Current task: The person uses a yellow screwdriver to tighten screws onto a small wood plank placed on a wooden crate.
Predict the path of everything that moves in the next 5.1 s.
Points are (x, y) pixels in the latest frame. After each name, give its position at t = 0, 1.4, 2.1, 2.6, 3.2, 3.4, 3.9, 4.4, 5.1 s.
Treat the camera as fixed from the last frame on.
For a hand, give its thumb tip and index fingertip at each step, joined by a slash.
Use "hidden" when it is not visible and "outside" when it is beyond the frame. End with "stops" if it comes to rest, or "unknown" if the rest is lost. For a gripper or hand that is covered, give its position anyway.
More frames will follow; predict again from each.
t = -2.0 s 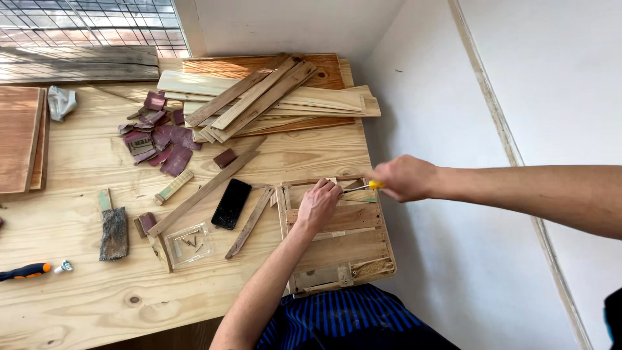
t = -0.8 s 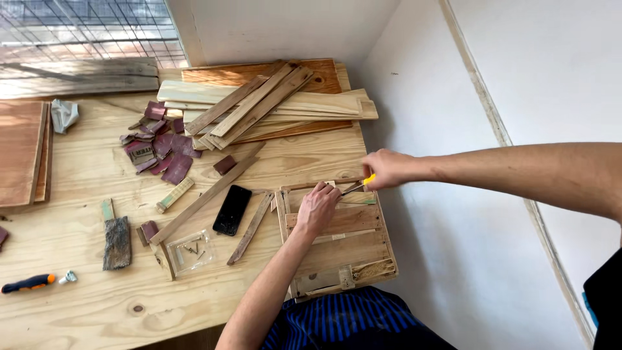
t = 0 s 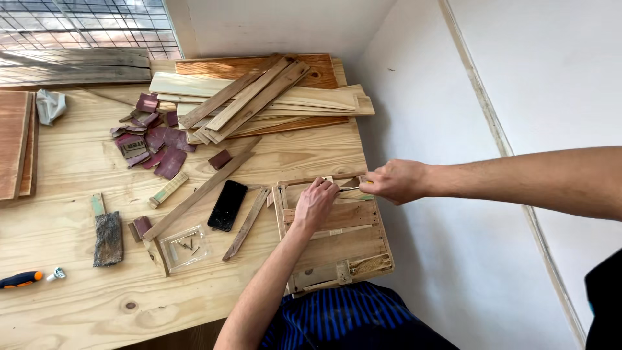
right hand: (384, 186)/(375, 188) (365, 184)/(368, 179) (365, 182)/(369, 176) (370, 190)/(370, 181) (375, 178)/(371, 172) (371, 187)/(374, 180) (367, 184)/(369, 178) (371, 185)/(370, 179) (372, 184)/(368, 178)

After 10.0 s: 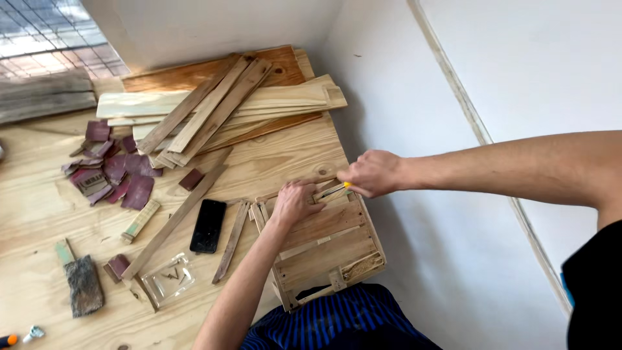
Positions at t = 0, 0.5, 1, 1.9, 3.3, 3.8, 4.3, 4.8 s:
right hand: (350, 187)/(348, 180) (353, 187)/(354, 180) (350, 188)/(359, 184) (350, 185)/(365, 192) (344, 183)/(362, 178) (348, 189)/(360, 184) (357, 190)/(360, 186) (350, 190)/(355, 195)

